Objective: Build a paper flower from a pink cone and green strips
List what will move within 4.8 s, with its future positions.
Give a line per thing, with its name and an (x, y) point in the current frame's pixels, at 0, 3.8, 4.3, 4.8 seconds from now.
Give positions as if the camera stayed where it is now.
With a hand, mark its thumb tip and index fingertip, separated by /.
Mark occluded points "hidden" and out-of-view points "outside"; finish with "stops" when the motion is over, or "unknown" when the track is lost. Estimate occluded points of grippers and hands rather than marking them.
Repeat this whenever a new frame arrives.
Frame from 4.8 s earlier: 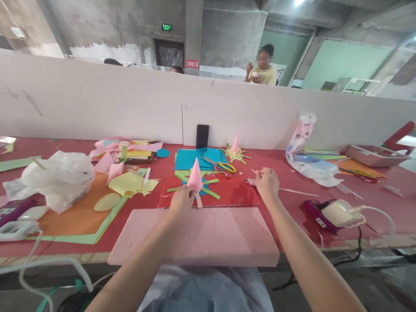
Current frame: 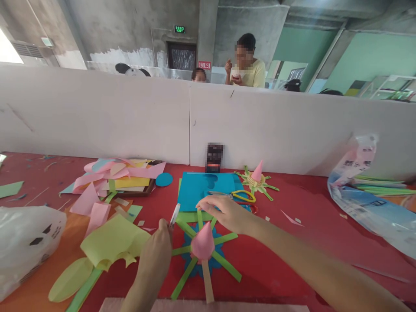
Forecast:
pink cone paper flower with green strips: (203, 245) hidden outside hidden
white marker pen: (174, 218) (247, 225) (251, 230) (251, 232)
left hand: (168, 227)/(170, 235) outside outside outside/(229, 310)
right hand: (204, 207)/(196, 211) (255, 235)/(237, 226) (258, 237)/(243, 234) (254, 232)/(243, 231)

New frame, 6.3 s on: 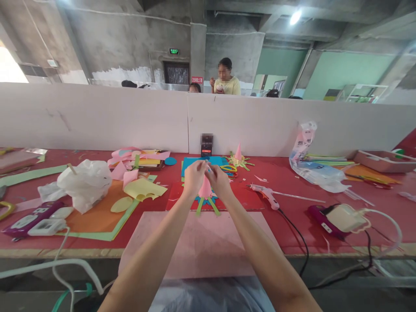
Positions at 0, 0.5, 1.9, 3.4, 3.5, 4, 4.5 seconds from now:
white marker pen: (209, 168) (233, 179) (215, 189) (219, 189) (216, 193) (212, 187) (220, 193)
left hand: (204, 160)/(208, 165) (175, 180)/(177, 180) (204, 198)/(205, 196) (181, 185)/(185, 184) (183, 186)/(186, 185) (193, 194)/(192, 191) (188, 188)/(193, 186)
right hand: (207, 170)/(206, 171) (230, 177)/(226, 179) (215, 185)/(216, 188) (222, 182)/(222, 175) (222, 182)/(220, 176) (214, 186)/(217, 183) (217, 183)/(218, 187)

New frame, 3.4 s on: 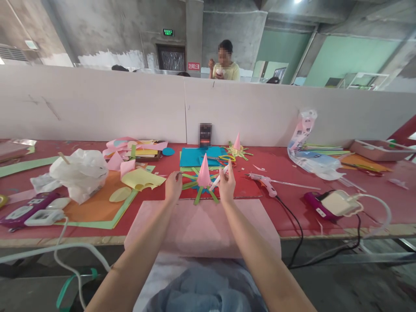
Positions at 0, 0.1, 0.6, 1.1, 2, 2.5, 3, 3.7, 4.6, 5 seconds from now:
white marker pen: (219, 178) (216, 181) (212, 176) (220, 181) (219, 182) (219, 182) (208, 184) (210, 185) (211, 184) (213, 182)
left hand: (180, 174)/(184, 173) (182, 175)/(185, 175) (193, 183)/(191, 180) (187, 177)/(192, 175) (197, 182)/(193, 183) (198, 186)/(194, 182) (192, 178)/(195, 180) unknown
right hand: (222, 170)/(222, 164) (222, 171)/(220, 165) (213, 175)/(216, 172) (217, 172)/(218, 176) (216, 173)/(216, 177) (215, 173)/(215, 175) (202, 181)/(208, 172) (205, 178)/(209, 167) (207, 176)/(212, 166) (209, 175)/(215, 166)

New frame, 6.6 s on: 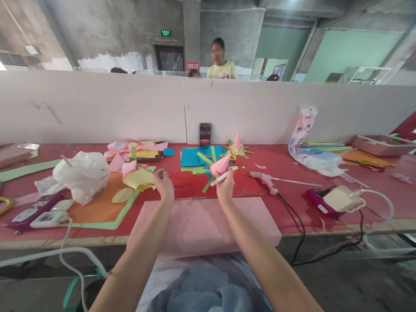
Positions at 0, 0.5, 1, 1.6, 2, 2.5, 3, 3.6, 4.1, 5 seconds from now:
pink cone paper flower with green strips: (219, 167) (213, 171) (215, 170) (214, 172) (214, 171) (213, 173) (213, 173) (213, 173) (212, 173) (207, 174)
pink hot glue gun: (265, 180) (265, 180) (265, 180) (265, 180) (265, 180) (263, 178) (264, 179) (264, 166) (238, 167) (237, 166)
white marker pen: (219, 179) (216, 179) (204, 168) (174, 173) (174, 173) (168, 173) (166, 178) stops
left hand: (163, 172)/(164, 170) (191, 173)/(194, 176) (198, 181)/(200, 184) (176, 184)/(178, 175) (175, 184)/(177, 175) (178, 180)/(180, 174) (193, 180)/(196, 176) (197, 185)/(200, 177) (197, 184)/(199, 182) (192, 180)/(191, 182)
right hand: (218, 172)/(225, 165) (214, 174)/(223, 164) (209, 180)/(208, 164) (213, 180)/(213, 163) (217, 179)/(214, 171) (263, 180)/(264, 176) (266, 185)/(271, 181) (261, 176)/(266, 171) (235, 176)/(239, 178) (235, 173)/(238, 177)

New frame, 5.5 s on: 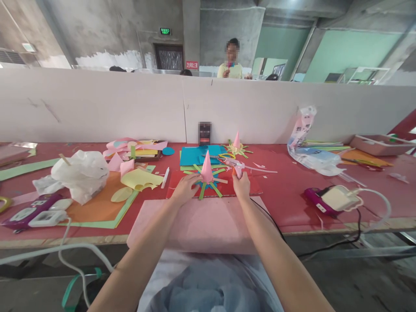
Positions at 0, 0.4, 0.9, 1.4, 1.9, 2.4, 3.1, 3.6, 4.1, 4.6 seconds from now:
pink hot glue gun: (236, 166) (237, 165) (237, 166) (234, 169) (231, 173) (225, 176) (225, 176) (225, 176) (225, 176) (233, 175)
left hand: (198, 185)/(203, 180) (201, 188)/(205, 181) stops

